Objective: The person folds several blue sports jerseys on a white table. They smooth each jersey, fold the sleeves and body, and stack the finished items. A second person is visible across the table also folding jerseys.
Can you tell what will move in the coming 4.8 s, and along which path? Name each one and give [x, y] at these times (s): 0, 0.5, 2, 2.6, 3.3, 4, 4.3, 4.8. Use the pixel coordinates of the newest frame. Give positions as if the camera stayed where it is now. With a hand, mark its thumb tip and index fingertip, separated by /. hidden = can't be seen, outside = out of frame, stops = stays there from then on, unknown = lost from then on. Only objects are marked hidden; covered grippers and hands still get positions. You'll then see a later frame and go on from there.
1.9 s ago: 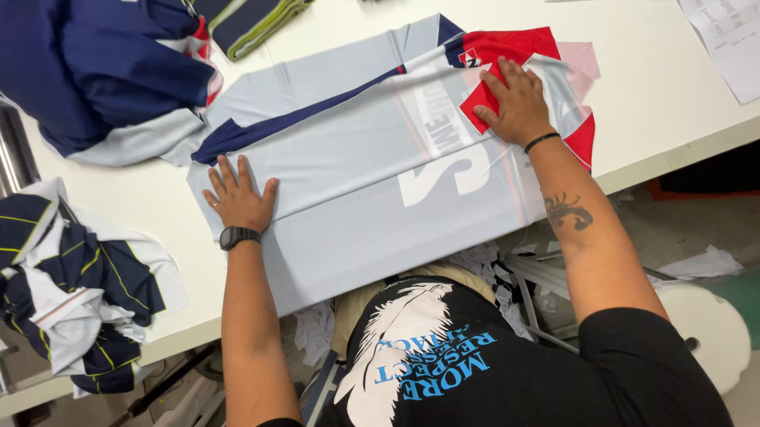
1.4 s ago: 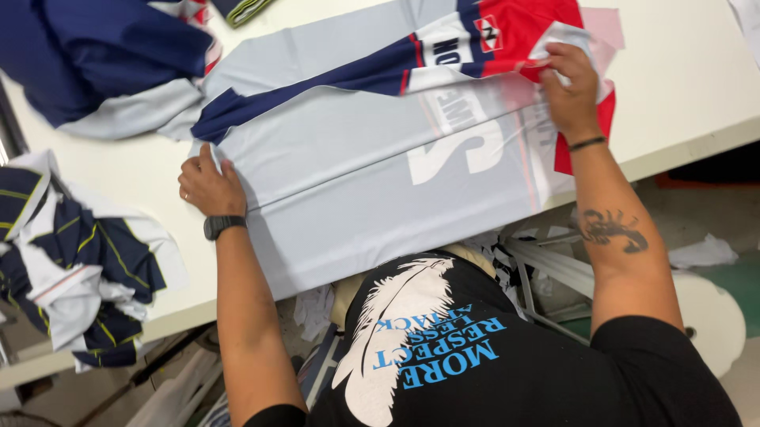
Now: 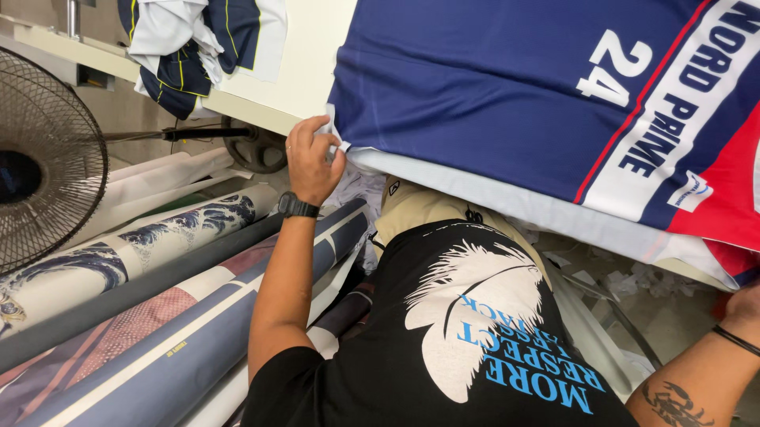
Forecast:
navy, red and white number 24 jersey: [558, 89] [552, 79] [548, 112] [529, 102] [520, 100] [629, 78] [654, 58] [652, 71]
left hand: [340, 148]/[337, 144] [339, 160]/[335, 151] [349, 186]/[356, 183] [325, 173]/[328, 173] [320, 170]/[319, 177] outside outside [398, 14]/outside

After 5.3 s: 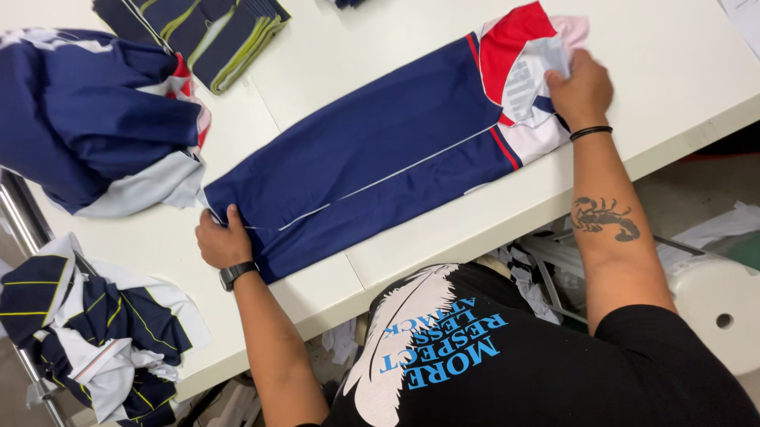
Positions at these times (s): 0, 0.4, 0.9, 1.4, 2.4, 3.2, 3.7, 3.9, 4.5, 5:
navy, red and white number 24 jersey: [392, 154] [337, 177] [328, 176] [319, 191] [372, 151] [377, 150] [382, 152] [379, 154] [375, 147] [375, 147]
left hand: [233, 205]/[206, 210] [228, 209]/[215, 211] [297, 202]/[272, 184] [363, 266]/[346, 260] [385, 219]/[339, 186] [386, 216]/[340, 178] [376, 225]/[335, 180] [373, 228]/[334, 181] [407, 253]/[393, 234] [412, 253]/[401, 237]
right hand: [550, 71]/[573, 62] [361, 181]/[363, 158] [418, 187]/[422, 168] [432, 174]/[428, 156] [427, 124]/[422, 90] [443, 172]/[435, 125] [452, 186]/[450, 142] [455, 184]/[455, 140] [510, 177]/[521, 145] [560, 164]/[574, 145]

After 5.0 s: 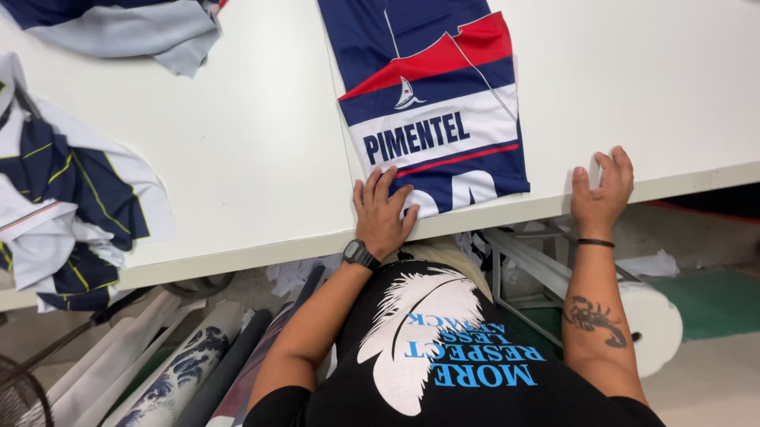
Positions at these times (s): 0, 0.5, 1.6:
left hand: [416, 208]/[410, 189] [414, 210]/[409, 190] [647, 166]/[668, 144]
right hand: [577, 169]/[596, 156] [581, 168]/[594, 161] [694, 139]/[729, 119]

